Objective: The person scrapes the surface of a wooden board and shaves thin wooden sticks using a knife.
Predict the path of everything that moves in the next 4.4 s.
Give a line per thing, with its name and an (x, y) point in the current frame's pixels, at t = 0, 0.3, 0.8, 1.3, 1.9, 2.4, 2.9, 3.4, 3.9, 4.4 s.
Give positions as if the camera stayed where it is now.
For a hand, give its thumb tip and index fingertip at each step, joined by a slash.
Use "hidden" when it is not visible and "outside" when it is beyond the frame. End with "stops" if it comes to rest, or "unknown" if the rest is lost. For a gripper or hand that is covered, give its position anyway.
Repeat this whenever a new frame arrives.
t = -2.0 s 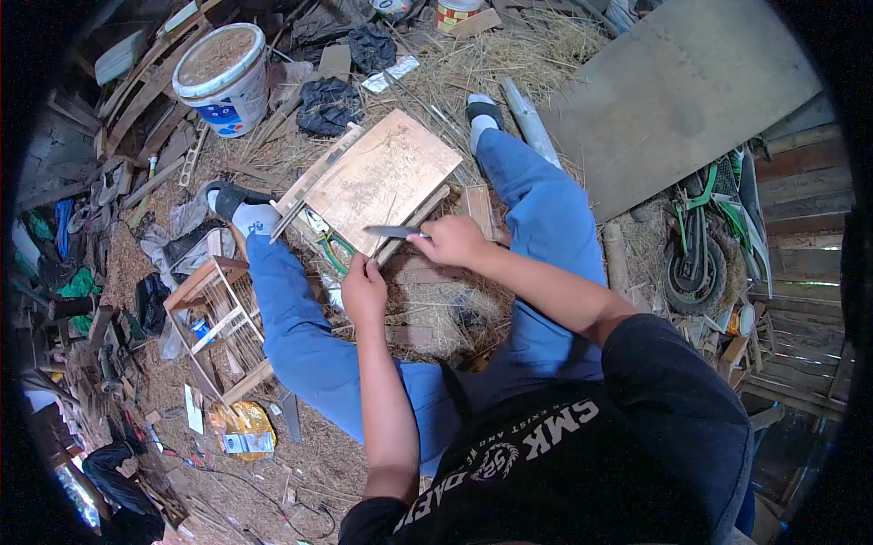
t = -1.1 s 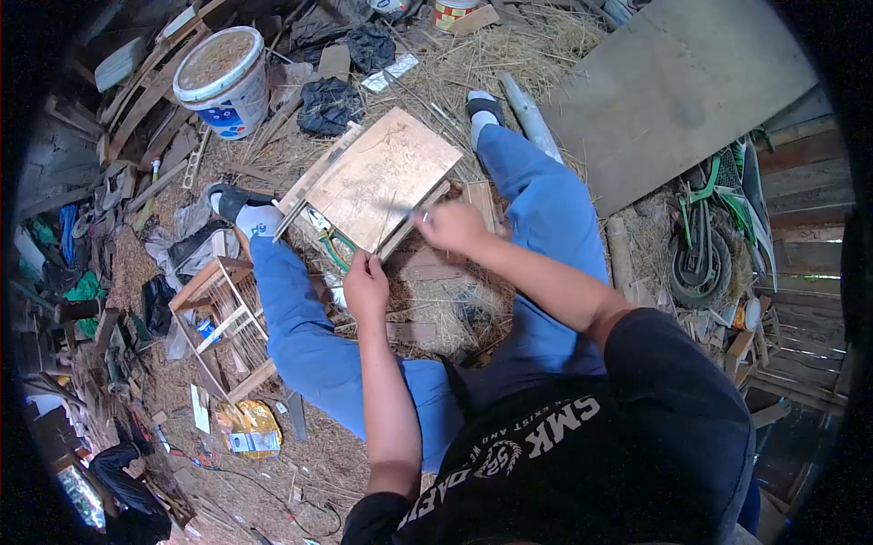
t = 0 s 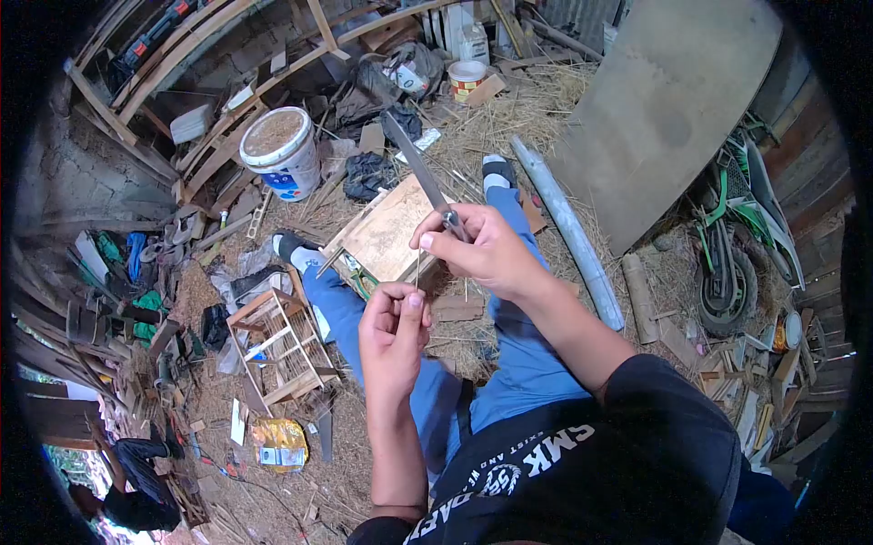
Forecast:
knife with steel blade and dark handle: (428, 184) (444, 173) (459, 173) (455, 179) (443, 213) (410, 254) (439, 217) (427, 176) (433, 231) (428, 243)
thin wooden stick: (419, 262) (428, 261) (434, 264) (428, 264) (423, 270) (378, 282) (373, 270) (408, 237) (408, 258) (405, 259)
left hand: (416, 293)/(419, 296) (423, 299)/(419, 303) (429, 301)/(424, 307) (424, 302)/(420, 307) (424, 298)/(423, 300) (388, 296)/(389, 295) (376, 291)/(383, 290) (399, 263)/(400, 263) (382, 287)/(382, 291) (381, 287)/(379, 291)
right hand: (423, 239)/(417, 240) (439, 236)/(434, 237) (443, 237)/(442, 239) (440, 240)/(441, 244) (434, 262)/(439, 262) (424, 297)/(427, 292) (429, 264)/(430, 265) (415, 213)/(418, 216) (434, 239)/(437, 246) (429, 245)/(437, 255)

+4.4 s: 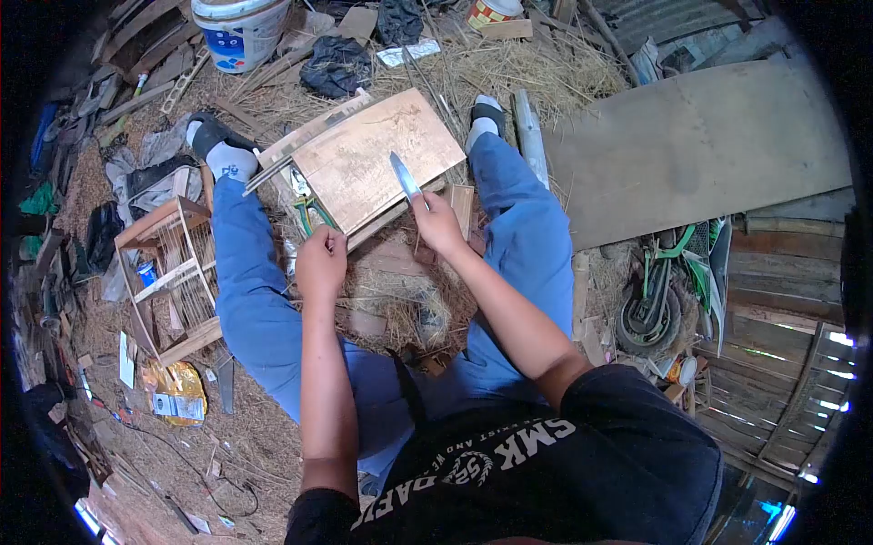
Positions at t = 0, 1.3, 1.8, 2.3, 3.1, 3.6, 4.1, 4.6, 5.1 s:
knife with steel blade and dark handle: (412, 188) (405, 195) (392, 202) (365, 233) (406, 194) (370, 228) (385, 207) (399, 196) (373, 224)
right hand: (415, 193)/(416, 205) (412, 202)/(409, 220) (402, 209)/(400, 218) (372, 242)/(376, 248) (407, 203)/(409, 217) (381, 233)/(385, 241) (391, 219)/(394, 232) (402, 212)/(401, 223) (378, 230)/(382, 236)

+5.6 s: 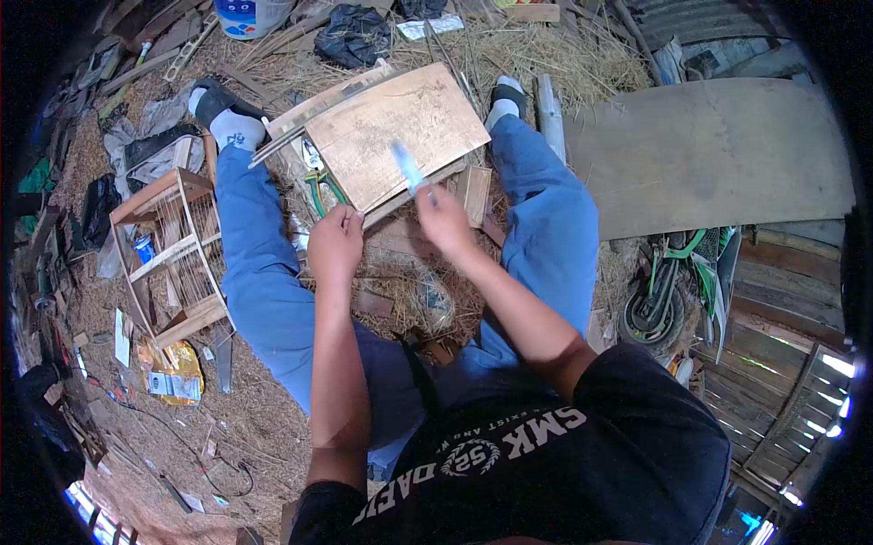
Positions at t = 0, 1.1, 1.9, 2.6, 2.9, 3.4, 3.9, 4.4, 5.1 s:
knife with steel blade and dark handle: (415, 177) (390, 199) (419, 176) (427, 169) (408, 180) (409, 178) (403, 186) (396, 189) (404, 187)
right hand: (418, 189)/(418, 203) (401, 209)/(402, 222) (423, 186)/(424, 198) (431, 176)/(434, 190) (413, 189)/(412, 198) (414, 188)/(414, 201) (407, 196)/(411, 212) (405, 200)/(405, 212) (411, 197)/(411, 210)

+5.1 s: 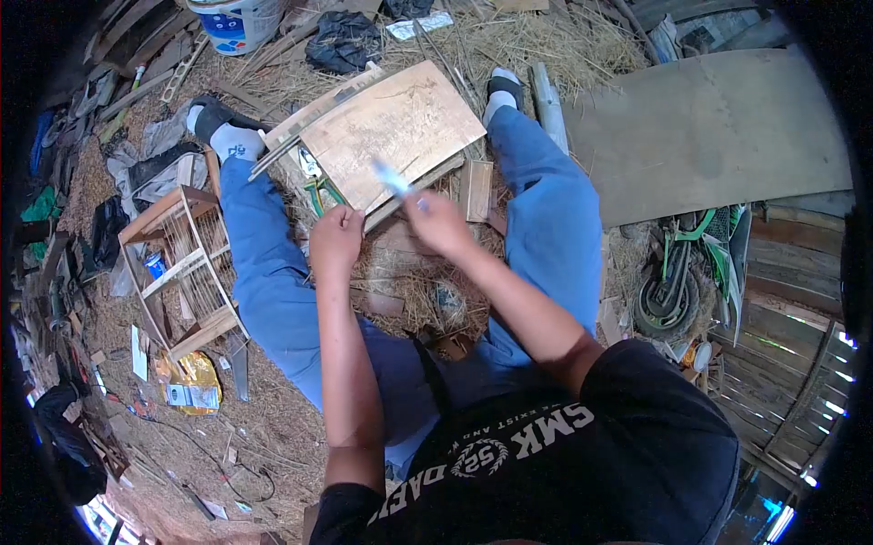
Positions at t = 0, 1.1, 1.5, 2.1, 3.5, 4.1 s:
knife with steel blade and dark handle: (401, 187) (438, 155) (546, 142) (655, 211) (618, 425) (684, 329)
thin wooden stick: (389, 187) (389, 184) (462, 204) (554, 302) (637, 392) (644, 412)
left hand: (359, 212)/(352, 227) (361, 213)/(351, 225) (427, 256)/(428, 271) (503, 340)/(498, 345) (619, 421)/(624, 403) (627, 441)/(622, 432)
right hand: (409, 196)/(410, 209) (442, 163)/(443, 172) (531, 167)/(512, 169) (630, 254)/(612, 240) (631, 425)/(653, 387) (675, 367)/(677, 335)

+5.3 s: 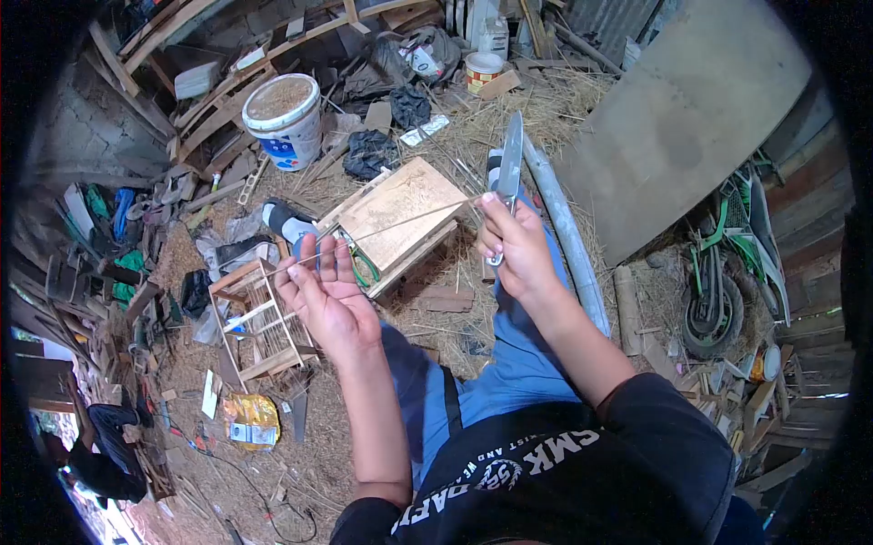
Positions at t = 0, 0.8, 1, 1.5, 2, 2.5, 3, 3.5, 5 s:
knife with steel blade and dark handle: (509, 180) (449, 166) (448, 179) (393, 259) (413, 236) (421, 229) (410, 254) (437, 217) (554, 161)
thin wooden stick: (378, 232) (408, 228) (407, 230) (408, 229) (411, 230) (413, 231) (415, 230) (414, 233) (507, 196)
left hand: (290, 269)/(293, 261) (375, 267)/(378, 271) (372, 269)/(372, 275) (375, 266)/(374, 273) (377, 268)/(376, 274) (379, 269)/(377, 276) (378, 268)/(377, 276) (378, 270)/(378, 276) (414, 285)/(410, 285)
right hand: (486, 198)/(481, 208) (437, 180)/(441, 184) (436, 186)/(441, 197) (399, 265)/(414, 265) (416, 242)/(431, 247) (425, 235)/(438, 241) (417, 257)/(433, 261) (442, 223)/(453, 229) (518, 191)/(513, 197)

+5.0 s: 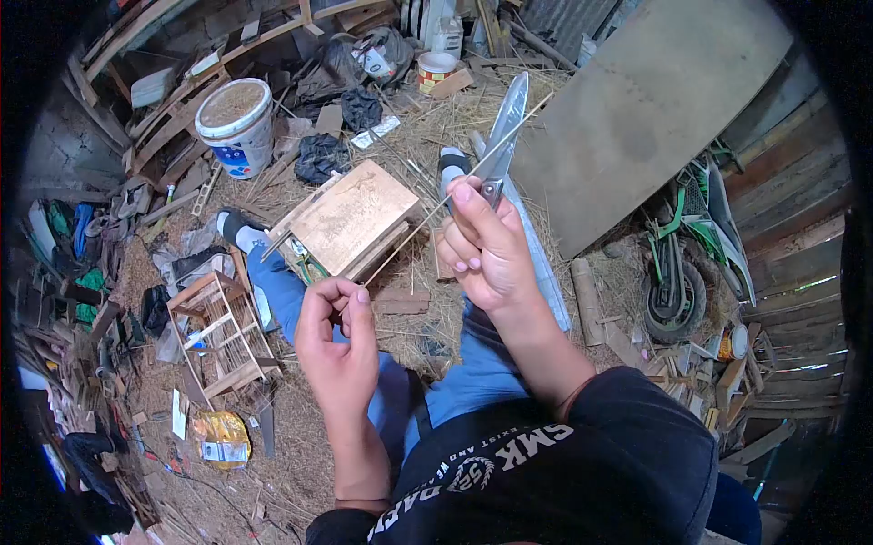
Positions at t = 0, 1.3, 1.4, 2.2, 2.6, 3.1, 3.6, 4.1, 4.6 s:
knife with steel blade and dark handle: (499, 157) (533, 169) (533, 168) (460, 177) (403, 180) (366, 239) (350, 264) (354, 254) (362, 249)
thin wooden stick: (452, 195) (468, 216) (469, 215) (434, 196) (376, 204) (354, 241) stops
left hand: (361, 291)/(357, 291) (369, 304)/(349, 287) (372, 305)/(353, 285) (367, 272)/(365, 265) (346, 250)/(347, 252) (336, 280)/(340, 283) stops
right hand: (463, 189)/(458, 195) (502, 191)/(496, 201) (501, 193)/(495, 203) (426, 213)/(430, 216) (383, 204)/(384, 210) (373, 242)/(385, 256) (355, 270)/(373, 273) (358, 261)/(378, 264) (366, 260)/(384, 261)

